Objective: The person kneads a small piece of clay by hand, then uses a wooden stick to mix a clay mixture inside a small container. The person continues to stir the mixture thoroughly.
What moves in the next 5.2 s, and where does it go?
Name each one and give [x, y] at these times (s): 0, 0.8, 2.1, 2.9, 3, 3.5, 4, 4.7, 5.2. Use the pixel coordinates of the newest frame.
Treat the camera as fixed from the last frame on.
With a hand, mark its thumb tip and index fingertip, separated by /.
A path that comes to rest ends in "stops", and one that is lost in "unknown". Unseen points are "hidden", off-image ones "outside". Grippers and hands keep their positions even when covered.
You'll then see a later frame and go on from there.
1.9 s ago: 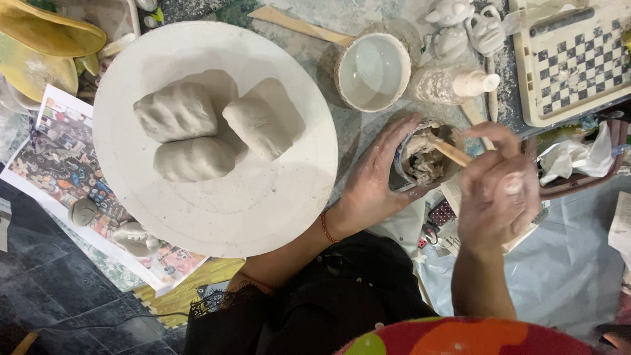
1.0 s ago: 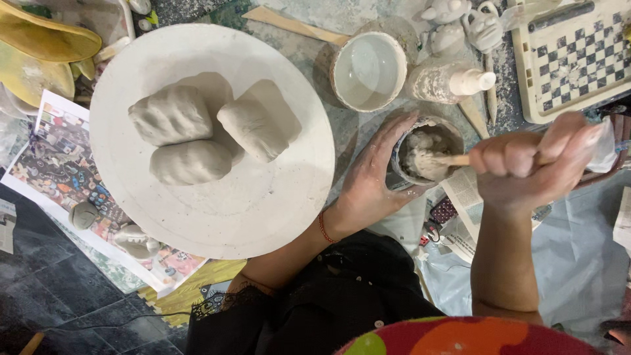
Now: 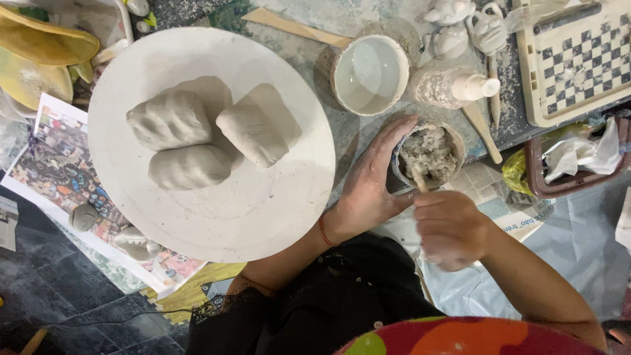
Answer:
wooden stirring stick: [423, 187] [460, 183] [444, 189] [469, 209] [473, 207] [444, 191] [489, 207] [459, 195] [435, 189]
right hand: [424, 251]/[445, 243] [569, 204]/[524, 211] [460, 217]/[456, 206] [488, 229]/[495, 217] [493, 226]/[496, 214] [463, 233]/[434, 203] [525, 244]/[518, 222] [477, 207]/[472, 200] [443, 213]/[436, 211]

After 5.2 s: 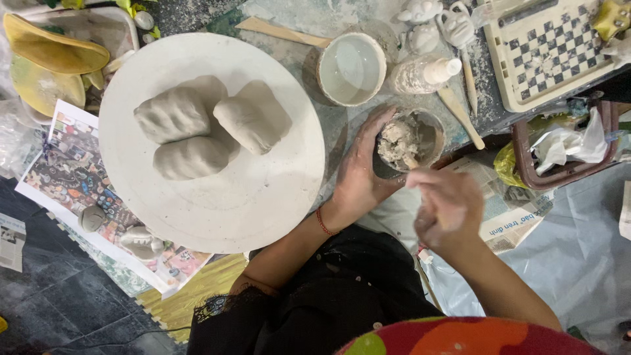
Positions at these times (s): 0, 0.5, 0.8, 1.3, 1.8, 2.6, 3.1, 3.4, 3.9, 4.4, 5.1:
wooden stirring stick: [417, 172] [471, 162] [443, 161] [470, 171] [438, 164] [455, 162] [476, 169] [432, 160] [480, 161] [441, 173] [486, 181]
right hand: [424, 191]/[420, 193] [541, 174]/[515, 171] [473, 184]/[476, 170] [514, 201]/[502, 182] [475, 176]/[468, 164] [501, 181]/[493, 173] [494, 186]/[560, 193] [500, 175]/[495, 169] [527, 163]/[575, 156] [471, 168]/[505, 181] [540, 193]/[573, 183]

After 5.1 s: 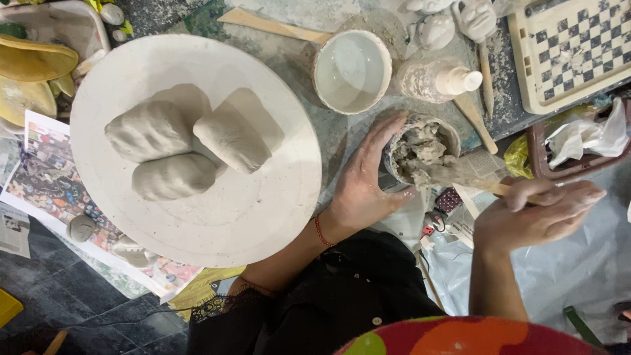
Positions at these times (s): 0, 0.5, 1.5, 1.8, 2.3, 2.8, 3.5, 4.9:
wooden stirring stick: [496, 187] [534, 200] [498, 184] [506, 185] [493, 201] [485, 205] [463, 167] [496, 180]
right hand: [556, 204]/[594, 193] [599, 197]/[618, 186] [519, 176]/[589, 196] [512, 165]/[596, 196] [512, 187]/[562, 206] [506, 199]/[587, 236] [546, 179]/[506, 176] [559, 179]/[526, 210]

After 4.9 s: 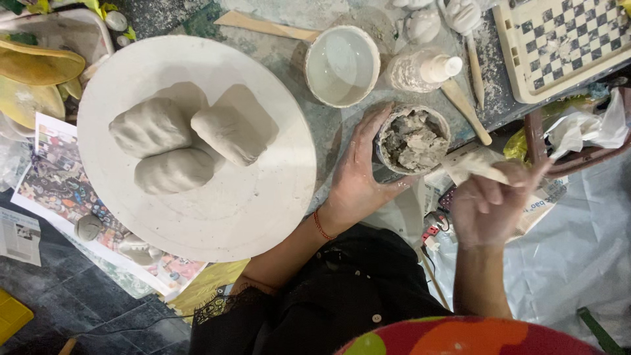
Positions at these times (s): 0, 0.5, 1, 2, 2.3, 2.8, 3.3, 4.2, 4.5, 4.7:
wooden stirring stick: [489, 172] [456, 177] [477, 190] [470, 157] [446, 150] [472, 162] [439, 147] [459, 158] [491, 157] [479, 149]
left hand: [417, 178]/[384, 107] [416, 176]/[385, 105] [416, 175]/[383, 103] [406, 168]/[379, 100] [405, 167]/[381, 100] [404, 169]/[383, 101] [404, 170]/[378, 100] [400, 170]/[379, 100] [403, 167]/[379, 99] [406, 165]/[379, 100]
right hand: [552, 168]/[519, 199] [530, 188]/[482, 201] [557, 219]/[505, 217] [469, 170]/[471, 166] [455, 152]/[464, 159] [482, 164]/[492, 168] [455, 151]/[458, 149] [471, 167]/[471, 166] [492, 167]/[494, 163] [491, 160]/[491, 158]

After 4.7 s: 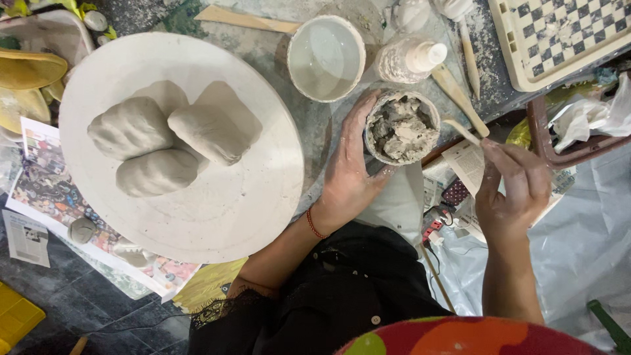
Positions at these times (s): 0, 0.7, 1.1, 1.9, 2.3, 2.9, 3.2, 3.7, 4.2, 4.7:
small patterned cup of clay mixture: [402, 128] [399, 128] [398, 127] [403, 133] [402, 132] [403, 132] [404, 132] [403, 136] [422, 166] outside
wooden stirring stick: [477, 143] [459, 171] [452, 173] [442, 178] [425, 160] [433, 172] [435, 176] [444, 179] [489, 207] [483, 297]
left hand: [401, 162]/[371, 95] [402, 162]/[370, 94] [402, 163]/[368, 95] [410, 168]/[368, 101] [407, 169]/[369, 96] [408, 167]/[377, 100] [408, 168]/[376, 103] [412, 171]/[373, 104] [427, 200]/[401, 128] outside/[374, 319]
right hand: [489, 154]/[489, 152] [478, 193]/[472, 185] [474, 200]/[465, 185] [445, 178]/[448, 165] [433, 172]/[442, 163] [443, 184]/[447, 176] [439, 187]/[447, 181] [450, 202]/[460, 196] [480, 232]/[494, 221] [500, 324]/[529, 323]

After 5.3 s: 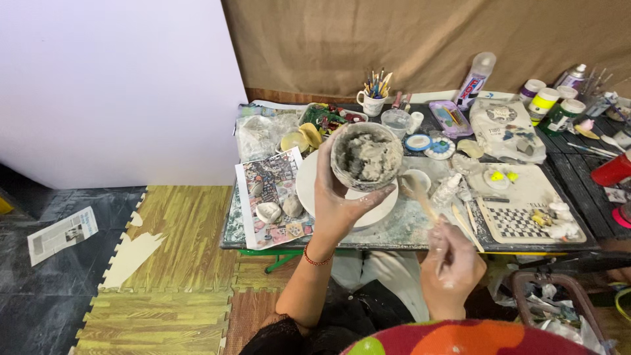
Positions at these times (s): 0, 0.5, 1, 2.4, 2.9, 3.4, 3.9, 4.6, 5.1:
small patterned cup of clay mixture: [366, 157] [359, 163] [327, 150] [316, 119] [341, 126] [379, 140] [380, 139] [378, 136] [374, 131]
wooden stirring stick: [430, 211] [407, 196] [414, 189] [392, 136] [510, 149] [502, 145] [481, 155] [444, 161] [456, 169]
left hand: [391, 193]/[347, 130] [387, 205]/[338, 128] [359, 186]/[302, 115] [357, 157]/[279, 81] [375, 153]/[295, 105] [401, 160]/[352, 133] [392, 160]/[360, 128] [391, 161]/[357, 118] [397, 159]/[346, 109]
right hand: [440, 235]/[448, 228] [412, 217]/[423, 207] [420, 211]/[436, 200] [398, 154]/[406, 151] [540, 171]/[535, 159] [531, 155]/[486, 145] [480, 165]/[477, 129] [435, 166]/[458, 158] [458, 177]/[453, 174]

